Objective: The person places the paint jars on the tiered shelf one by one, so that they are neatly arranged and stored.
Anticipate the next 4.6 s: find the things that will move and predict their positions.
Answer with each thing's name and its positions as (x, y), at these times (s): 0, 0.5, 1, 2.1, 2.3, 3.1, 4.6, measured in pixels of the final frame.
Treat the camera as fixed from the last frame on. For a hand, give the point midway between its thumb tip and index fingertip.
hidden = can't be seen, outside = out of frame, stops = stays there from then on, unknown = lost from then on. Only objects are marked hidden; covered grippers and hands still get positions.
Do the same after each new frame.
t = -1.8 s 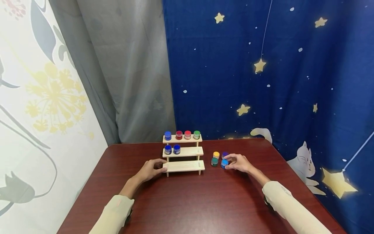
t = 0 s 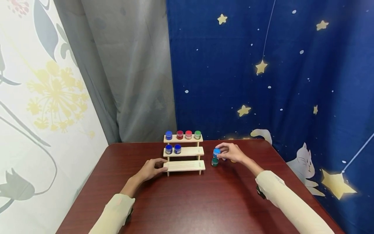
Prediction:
light blue paint jar: (217, 153) (206, 149) (196, 149) (186, 149) stops
right hand: (214, 153) (202, 150) (193, 149) (182, 149) (182, 149) (193, 149) (212, 159)

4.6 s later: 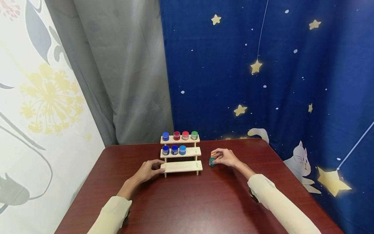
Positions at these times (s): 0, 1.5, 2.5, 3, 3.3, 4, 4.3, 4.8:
dark green paint jar: (212, 162) (212, 162) (205, 150) (198, 149) (194, 149) stops
right hand: (209, 159) (209, 163) (202, 150) (195, 149) (191, 149) (190, 149) (192, 149) (203, 150)

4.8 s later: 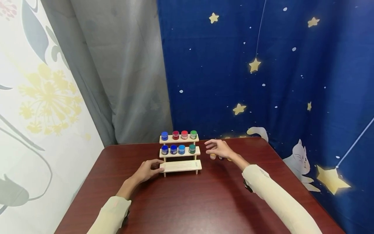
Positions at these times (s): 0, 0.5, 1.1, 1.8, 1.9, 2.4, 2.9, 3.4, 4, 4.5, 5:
yellow paint jar: (231, 156) (231, 156) (231, 156) (231, 157) (230, 157) (231, 158) (229, 158) (221, 158) (210, 158) (203, 159) (195, 161)
right hand: (202, 149) (214, 149) (225, 150) (228, 156) (228, 157) (228, 158) (226, 158) (218, 159) (208, 159) (200, 160) (191, 162)

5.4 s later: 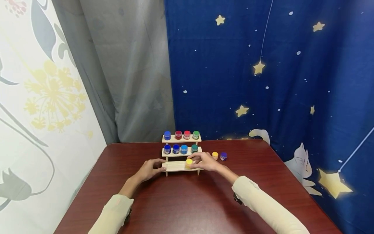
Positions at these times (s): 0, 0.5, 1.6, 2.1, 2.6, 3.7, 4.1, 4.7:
yellow paint jar: (189, 163) (182, 163) (175, 163) stops
right hand: (185, 164) (178, 163) (171, 163) (176, 164) (184, 163) (201, 162) (210, 161) (221, 160)

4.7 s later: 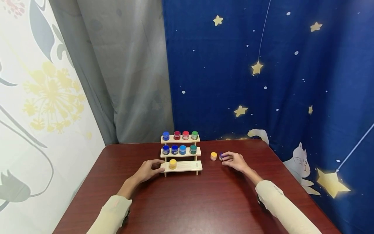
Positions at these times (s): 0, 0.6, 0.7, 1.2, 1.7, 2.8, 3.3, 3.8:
purple paint jar: (222, 157) (222, 157) (222, 156) (221, 156) (222, 157) (218, 159) (213, 161) (207, 162)
right hand: (219, 160) (221, 157) (221, 157) (218, 157) (219, 157) (214, 159) (210, 161) (203, 162)

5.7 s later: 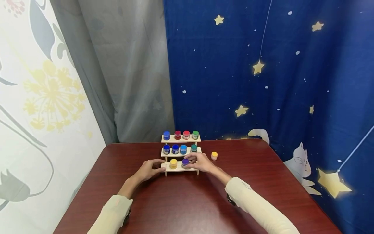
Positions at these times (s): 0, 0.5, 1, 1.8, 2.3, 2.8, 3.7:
right hand: (181, 164) (181, 163) (191, 164) (204, 164) (213, 163) (217, 159) (210, 156)

